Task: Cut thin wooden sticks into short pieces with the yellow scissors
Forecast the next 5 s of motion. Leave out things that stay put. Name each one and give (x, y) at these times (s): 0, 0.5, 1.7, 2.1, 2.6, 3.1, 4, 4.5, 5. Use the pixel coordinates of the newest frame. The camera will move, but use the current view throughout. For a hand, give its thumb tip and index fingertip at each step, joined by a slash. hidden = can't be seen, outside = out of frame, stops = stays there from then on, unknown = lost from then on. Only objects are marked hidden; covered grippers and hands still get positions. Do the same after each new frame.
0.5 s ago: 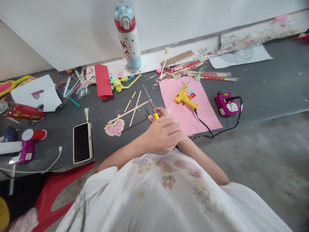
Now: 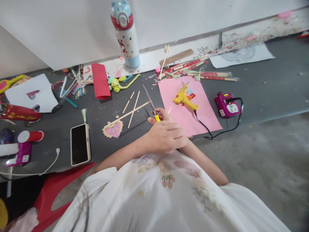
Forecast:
yellow-handled scissors: (155, 113) (158, 116) (158, 120) (158, 120) (157, 120) (157, 121) (154, 115) stops
long thin wooden stick: (129, 113) (129, 113) (143, 114) (143, 114) (143, 113) (143, 113) (127, 111) stops
left hand: (179, 139)/(177, 142) (159, 129)/(157, 138) (144, 116)/(146, 115) (143, 116)/(144, 118) (142, 116)/(145, 113) (141, 116)/(145, 115) (179, 137)/(186, 132) (181, 136)/(181, 138) (157, 131)/(165, 127)

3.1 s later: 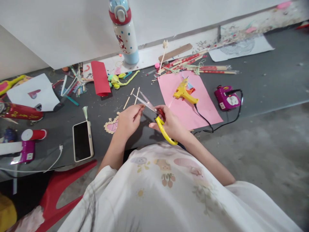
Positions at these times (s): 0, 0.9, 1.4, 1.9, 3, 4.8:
yellow-handled scissors: (157, 114) (154, 107) (154, 107) (155, 108) (158, 116) (154, 108)
long thin wooden stick: (143, 108) (128, 106) (128, 106) (128, 106) (141, 113) (128, 111)
left hand: (142, 110)/(145, 109) (179, 127)/(186, 123) (182, 128)/(181, 130) (158, 122)/(166, 118) (143, 113)/(143, 121) (185, 128)/(185, 125)

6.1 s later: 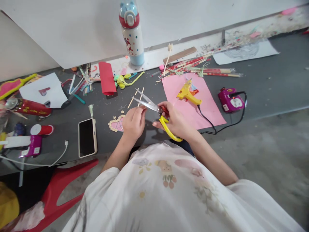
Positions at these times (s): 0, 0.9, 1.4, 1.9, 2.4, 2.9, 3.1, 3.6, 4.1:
right hand: (154, 124)/(158, 107) (155, 130)/(159, 108) (155, 134)/(160, 109) (158, 129)/(159, 112) (159, 130)/(160, 112) (158, 130)/(159, 112) (158, 130)/(158, 112) (157, 130)/(159, 111) (158, 135)/(159, 109)

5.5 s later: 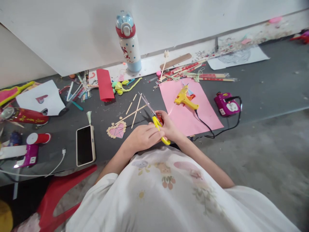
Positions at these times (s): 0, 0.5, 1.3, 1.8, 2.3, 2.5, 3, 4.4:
yellow-handled scissors: (154, 116) (157, 115) (156, 120) (156, 121) (153, 110) (155, 111) (155, 114) (160, 114)
long thin wooden stick: (130, 115) (130, 115) (141, 115) (142, 115) (142, 112) stops
left hand: (161, 136)/(162, 136) (157, 133)/(163, 130) (141, 117)/(144, 117) (142, 116)/(145, 118) (176, 132)/(180, 127) (179, 133)/(182, 129) (179, 136)/(184, 130) (161, 135)/(156, 140)
right hand: (150, 126)/(154, 114) (151, 125)/(156, 113) (150, 136)/(154, 115) (152, 133)/(154, 118) (156, 120)/(155, 115) (161, 118)/(160, 116) (156, 119)/(157, 115) (157, 124)/(162, 109)

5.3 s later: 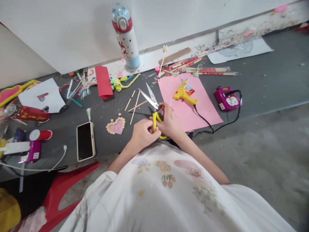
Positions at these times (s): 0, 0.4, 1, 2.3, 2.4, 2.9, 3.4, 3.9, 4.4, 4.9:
yellow-handled scissors: (157, 110) (156, 110) (158, 108) (160, 106) (160, 105) (158, 109) (157, 109) (156, 115) (154, 119) (154, 119)
long thin wooden stick: (138, 106) (138, 106) (138, 106) (138, 106) (138, 106) (138, 106) (138, 106) (140, 110) (139, 116) (139, 114)
left hand: (155, 130)/(150, 133) (155, 130)/(150, 133) (149, 120)/(147, 124) (147, 115)/(146, 115) (156, 122)/(151, 127) (164, 125)/(160, 135) (163, 126)/(158, 136) (142, 113)/(140, 107) (138, 115)/(140, 121) (139, 114)/(141, 118)
right hand: (151, 118)/(158, 105) (151, 118)/(158, 105) (152, 118)/(158, 105) (152, 118)/(160, 104) (153, 116)/(160, 103) (152, 118)/(158, 105) (152, 119)/(157, 106) (151, 129)/(155, 110) (149, 137)/(153, 114) (149, 134)/(153, 113)

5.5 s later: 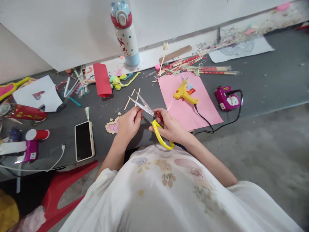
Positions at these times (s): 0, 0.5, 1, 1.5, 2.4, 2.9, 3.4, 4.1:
yellow-handled scissors: (154, 117) (149, 110) (150, 109) (149, 108) (155, 109) (155, 115) stops
long thin wooden stick: (141, 111) (130, 111) (130, 111) (130, 111) (130, 111) (141, 110) stops
left hand: (141, 112)/(142, 112) (178, 130)/(180, 126) (179, 127)/(181, 125) (162, 126)/(169, 124) (158, 128)/(152, 127) (143, 111)/(143, 108) (142, 112)/(144, 114) (142, 112)/(144, 115)
right hand: (151, 128)/(153, 113) (151, 114)/(150, 109) (167, 114)/(162, 115) (152, 122)/(152, 113) (152, 119)/(156, 107) (151, 128)/(154, 111) stops

